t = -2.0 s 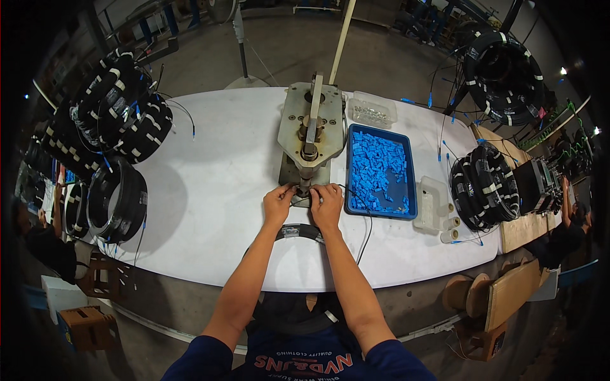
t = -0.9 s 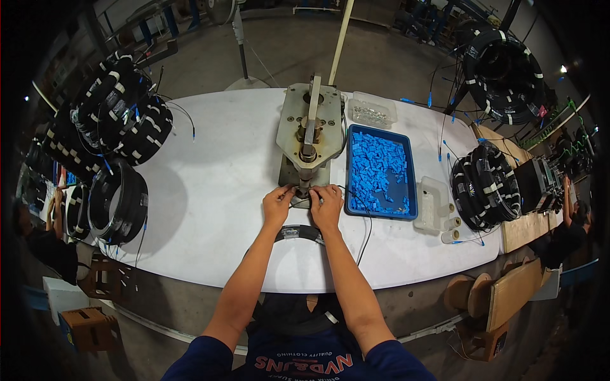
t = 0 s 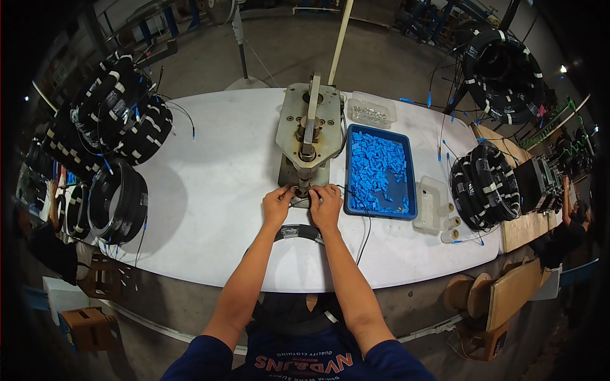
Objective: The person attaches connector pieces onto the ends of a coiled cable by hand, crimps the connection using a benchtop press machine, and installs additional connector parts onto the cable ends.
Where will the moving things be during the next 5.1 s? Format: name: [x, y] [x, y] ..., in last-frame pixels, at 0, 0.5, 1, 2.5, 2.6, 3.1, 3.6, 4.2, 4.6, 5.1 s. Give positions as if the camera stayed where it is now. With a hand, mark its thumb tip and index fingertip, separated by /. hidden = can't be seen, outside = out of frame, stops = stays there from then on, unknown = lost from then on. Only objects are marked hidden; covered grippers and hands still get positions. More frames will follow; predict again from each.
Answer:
right hand: [312, 192]/[314, 189] [313, 191]/[313, 189] [313, 190]/[314, 187] [313, 191]/[314, 188] [313, 191]/[314, 188] [323, 192]/[324, 179] [322, 184]/[323, 182] [321, 189]/[326, 185] [324, 193]/[330, 189] [323, 194]/[322, 187]

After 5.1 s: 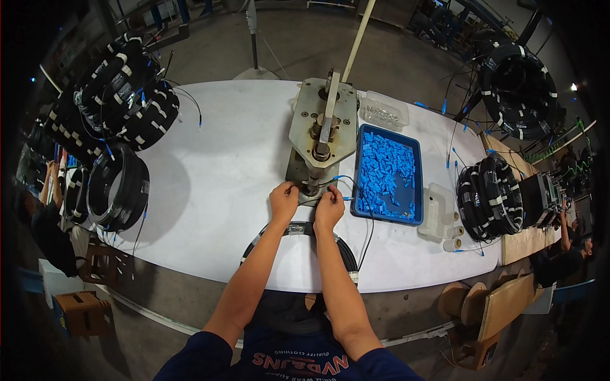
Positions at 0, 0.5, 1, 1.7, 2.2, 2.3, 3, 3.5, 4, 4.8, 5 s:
coiled black cable: [300, 229] [299, 229] [300, 228] [299, 227] [294, 227] [295, 227] [299, 229] [300, 231] [359, 251] [394, 260] [395, 258]
left hand: [293, 188]/[297, 185] [297, 188]/[299, 180] [299, 188]/[300, 180] [295, 182]/[295, 177] [279, 188]/[280, 189] [279, 188]/[280, 190] [285, 200]/[285, 203] [292, 205]/[289, 209] [369, 231]/[365, 229] [416, 246]/[419, 236] [422, 241]/[425, 235]
right hand: [326, 193]/[326, 186] [327, 192]/[328, 184] [325, 191]/[327, 183] [323, 187]/[325, 183] [317, 194]/[336, 182] [319, 194]/[336, 185] [318, 208]/[325, 205] [310, 221]/[321, 223] [368, 250]/[375, 256] [410, 259]/[407, 259] [407, 258]/[406, 258]

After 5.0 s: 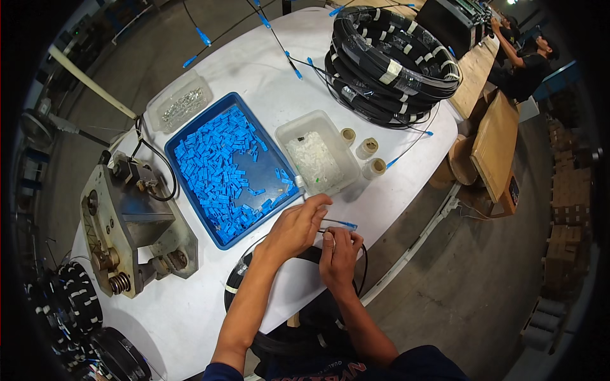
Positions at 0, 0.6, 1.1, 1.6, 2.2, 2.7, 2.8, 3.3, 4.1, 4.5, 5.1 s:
coiled black cable: [309, 254] [304, 255] [308, 254] [306, 253] [310, 250] [309, 250] [308, 250] [304, 250] [296, 247] stops
left hand: [325, 212]/[324, 199] [328, 230]/[324, 228] [328, 223]/[317, 233] [329, 221]/[320, 227] [328, 218]/[319, 221] [325, 213]/[318, 217] [325, 213]/[318, 217] [322, 215]/[320, 212] [299, 211]/[296, 199] [290, 207]/[290, 202] [291, 207]/[290, 201]
right hand: [327, 236]/[328, 232] [318, 248]/[322, 234] [329, 236]/[330, 223] [327, 182]/[319, 176] [324, 196]/[316, 189] [323, 197]/[320, 192] [322, 196]/[321, 193] [315, 197]/[306, 186] [311, 201]/[306, 192] [303, 202]/[299, 187] [308, 198]/[307, 187]

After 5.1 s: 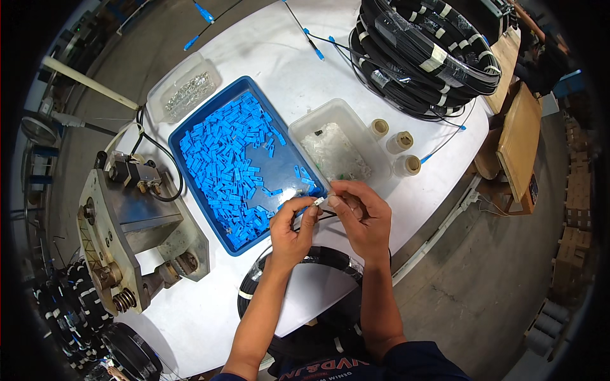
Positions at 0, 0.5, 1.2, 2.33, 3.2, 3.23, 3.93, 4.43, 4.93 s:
coiled black cable: [315, 255] [316, 254] [287, 259] [274, 263] [290, 258] stops
small translucent white connector cap: [323, 199] [311, 194] [284, 229] [261, 232] [281, 218] [283, 217] [276, 227] [273, 230] [279, 226]
left hand: [313, 208]/[312, 201] [304, 206]/[305, 197] [278, 244]/[273, 248] [257, 242]/[258, 243] [276, 230]/[274, 222] [277, 229]/[275, 221] [274, 232]/[272, 234] [272, 233]/[270, 234] [277, 231]/[277, 232]
right hand: [334, 201]/[333, 188] [349, 185]/[347, 174] [279, 235]/[282, 228] [269, 219]/[261, 211] [287, 230]/[285, 216] [289, 227]/[287, 213] [282, 235]/[280, 221] [278, 237]/[284, 225] [282, 235]/[289, 223]

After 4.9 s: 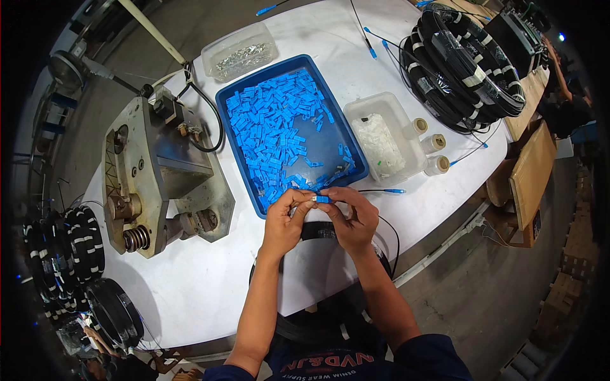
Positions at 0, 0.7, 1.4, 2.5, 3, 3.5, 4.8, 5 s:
blue connector housing: [322, 199] [318, 201] [316, 202] [320, 200] [321, 197] [304, 194] stops
left hand: [310, 202]/[310, 203] [308, 203]/[307, 206] [305, 201]/[304, 206] [312, 204]/[311, 206] [312, 203]/[310, 206] [306, 200]/[306, 193] stops
right hand: [319, 204]/[331, 193] [315, 207]/[325, 194] [315, 205]/[325, 193] [316, 204]/[327, 194] [318, 202]/[329, 191] [315, 201]/[319, 182] [312, 203]/[307, 198] [314, 203]/[309, 197]

